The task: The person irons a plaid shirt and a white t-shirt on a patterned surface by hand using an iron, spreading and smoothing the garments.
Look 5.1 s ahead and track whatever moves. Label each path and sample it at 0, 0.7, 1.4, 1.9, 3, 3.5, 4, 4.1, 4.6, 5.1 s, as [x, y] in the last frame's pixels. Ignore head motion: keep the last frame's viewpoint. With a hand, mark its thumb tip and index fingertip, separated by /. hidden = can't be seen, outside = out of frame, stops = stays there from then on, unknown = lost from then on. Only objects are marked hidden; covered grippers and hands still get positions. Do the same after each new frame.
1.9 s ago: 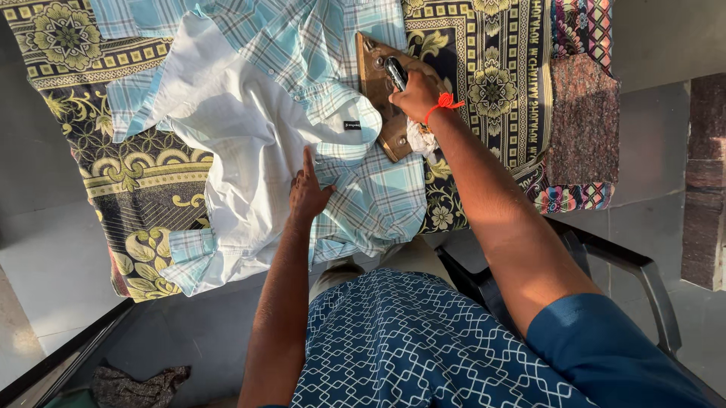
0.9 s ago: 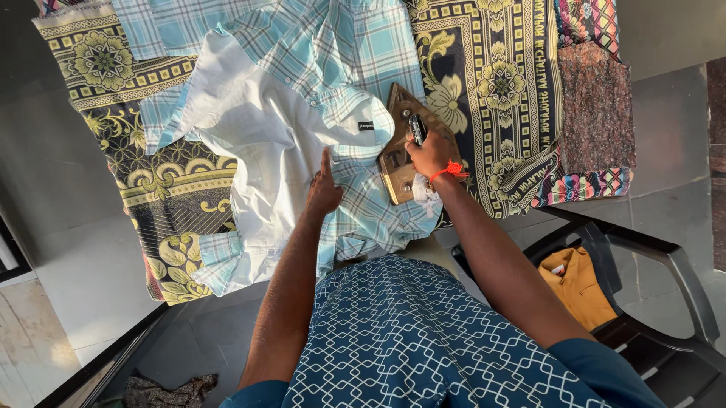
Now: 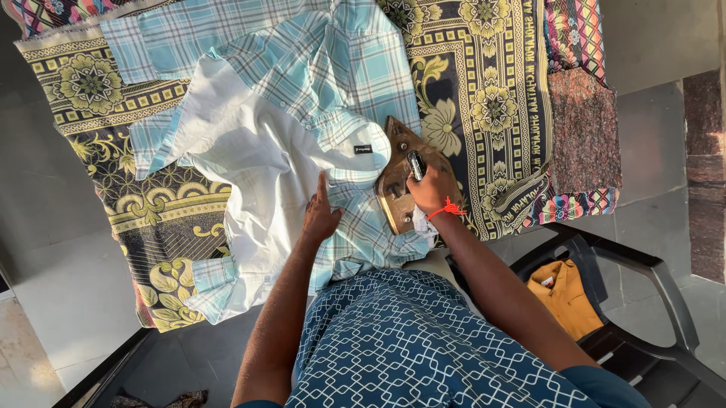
brass iron with black handle: [413, 177] [393, 94] [390, 71] [403, 125] [393, 94] [402, 96] [404, 85] [402, 95] [396, 99] [394, 91]
right hand: [411, 175]/[422, 172] [393, 90]/[405, 85] [396, 65]/[405, 59] [409, 129]/[416, 124] [397, 98]/[406, 91] [404, 101]/[413, 98] [403, 86]/[410, 84] [403, 99]/[413, 68] [398, 95]/[411, 79] [399, 92]/[403, 73]

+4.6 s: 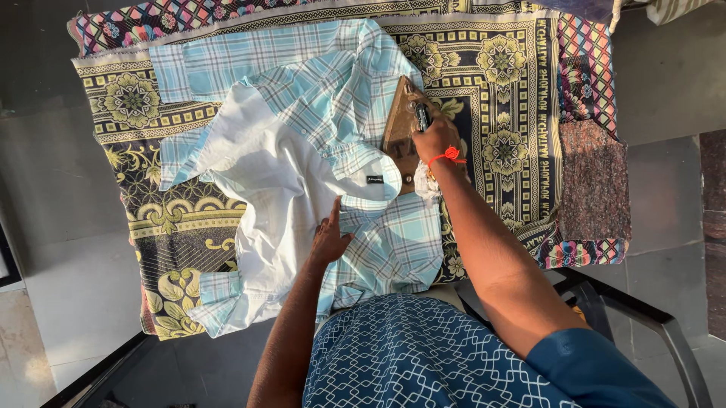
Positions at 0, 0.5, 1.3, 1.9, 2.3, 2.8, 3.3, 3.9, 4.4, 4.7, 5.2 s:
brass iron with black handle: [414, 131] [412, 124] [430, 225] [430, 225] [430, 225] [438, 229] [537, 231] [596, 196] [606, 176] stops
light blue plaid shirt with white inside: [304, 172] [304, 172] [304, 172] [304, 172] [304, 172] [304, 172] [304, 172] [304, 172] [318, 198] [318, 194] [321, 189]
left hand: [353, 237]/[335, 196] [349, 236]/[332, 197] [350, 232]/[335, 195] [362, 234]/[343, 199] [357, 239]/[336, 207] [359, 243]/[338, 216] [357, 239]/[334, 211] [350, 241]/[329, 213] [337, 260]/[331, 260] [424, 206]/[424, 203] [309, 251]/[295, 234]
right hand: [417, 128]/[430, 114] [417, 125]/[423, 108] [498, 223]/[501, 226] [532, 258]/[538, 248] [484, 243]/[475, 240] [432, 235]/[439, 221] [546, 241]/[546, 239] [608, 207]/[607, 205] [553, 181]/[555, 172] [388, 317]/[374, 299] [392, 234]/[388, 226]

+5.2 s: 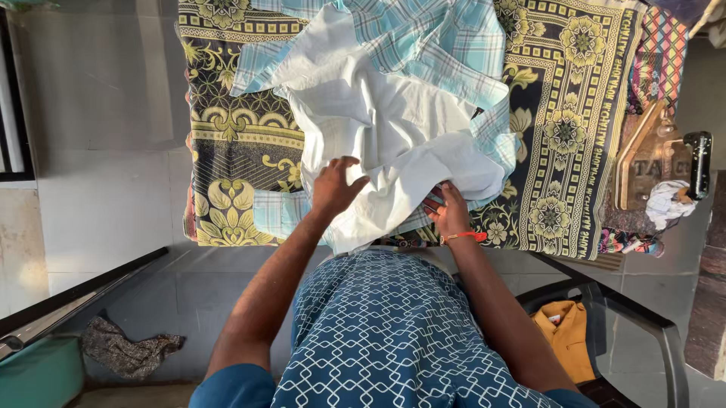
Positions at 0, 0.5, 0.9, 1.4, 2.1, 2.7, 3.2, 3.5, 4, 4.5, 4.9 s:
light blue plaid shirt with white inside: [386, 127] [382, 121] [407, 120] [415, 110] [412, 131] outside [37, 26] [400, 67] [410, 92] [422, 86] [409, 92]
left hand: [366, 182]/[354, 164] [348, 211]/[358, 202] [428, 159]/[433, 144] [477, 197]/[475, 184] [319, 110]/[319, 121] outside [387, 205]/[374, 202] [546, 190]/[538, 184] [520, 194]/[517, 180] [275, 182]/[274, 186] [266, 157]/[267, 167]
right hand: [444, 187]/[439, 180] [426, 168]/[418, 160] [386, 262]/[369, 236] [479, 198]/[458, 184] [572, 219]/[576, 202] outside unknown

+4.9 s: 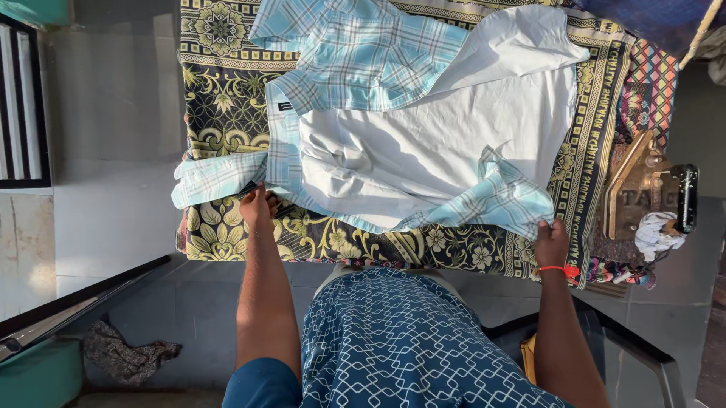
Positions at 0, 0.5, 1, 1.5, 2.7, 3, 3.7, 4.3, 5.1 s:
light blue plaid shirt with white inside: [399, 127] [403, 126] [405, 129] [410, 134] [415, 127] [411, 125] [405, 127] [412, 132] [416, 136]
left hand: [259, 183]/[260, 193] [231, 188]/[186, 173] [219, 220]/[217, 212] [245, 347]/[244, 351] [314, 184]/[309, 198] [279, 156]/[258, 154] [299, 211]/[287, 214] [292, 221]/[296, 227] [282, 211]/[280, 213]
right hand: [539, 216]/[539, 223] [524, 229]/[538, 236] [527, 224]/[538, 232] [521, 220]/[529, 224] [520, 212]/[520, 211] [540, 198]/[538, 201] [476, 214]/[480, 215] [354, 247]/[359, 251] [522, 206]/[534, 204]

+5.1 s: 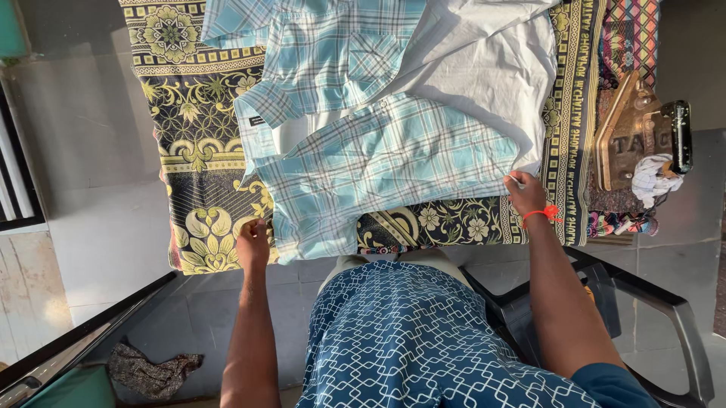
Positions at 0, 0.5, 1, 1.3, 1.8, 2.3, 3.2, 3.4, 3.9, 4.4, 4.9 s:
light blue plaid shirt with white inside: [388, 119] [385, 118] [386, 123] [390, 126] [389, 135] [391, 132] [399, 95] [421, 62] [393, 112] [393, 93] [374, 78]
left hand: [265, 222]/[264, 224] [272, 199]/[271, 210] [270, 202]/[267, 213] [276, 206]/[268, 213] [234, 194]/[249, 199] [254, 202]/[242, 203] [349, 118]/[332, 88] [352, 77]/[336, 44] [285, 13]/[283, 13] [277, 24]/[266, 31] outside
right hand: [506, 173]/[517, 168] [519, 195]/[521, 187] [511, 166]/[514, 166] [503, 171]/[505, 166] [524, 222]/[527, 219] [515, 206]/[530, 203] [402, 14]/outside outside [506, 36]/[527, 14] [526, 17]/[532, 12] [516, 4]/outside

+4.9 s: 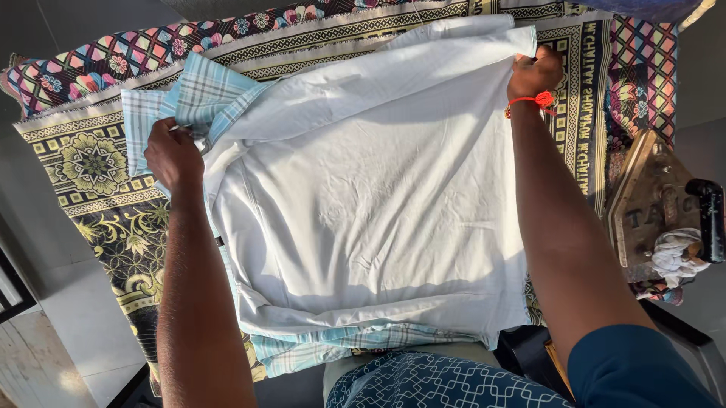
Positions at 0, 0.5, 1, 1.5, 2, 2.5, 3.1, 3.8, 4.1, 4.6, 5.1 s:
light blue plaid shirt with white inside: [354, 190] [363, 201] [373, 210] [386, 215] [383, 215] [383, 213] [378, 218] [375, 209] [378, 223] [362, 212] [362, 197]
left hand: [180, 128]/[171, 124] [310, 233]/[284, 209] [300, 291]/[276, 267] [262, 310]/[260, 312] [264, 313]/[268, 310] [266, 316]/[273, 315] [264, 318]/[260, 314] [226, 343]/[218, 342] [315, 286]/[293, 268] [288, 217]/[263, 196] [278, 170]/[251, 146]
right hand: [523, 57]/[534, 51] [424, 227]/[430, 197] [498, 273]/[520, 252] [531, 274]/[540, 284] [527, 281]/[539, 292] [521, 283]/[530, 289] [522, 282]/[532, 289] [540, 279]/[553, 278] [441, 280]/[458, 255] [411, 246]/[423, 217] [472, 101]/[498, 68]

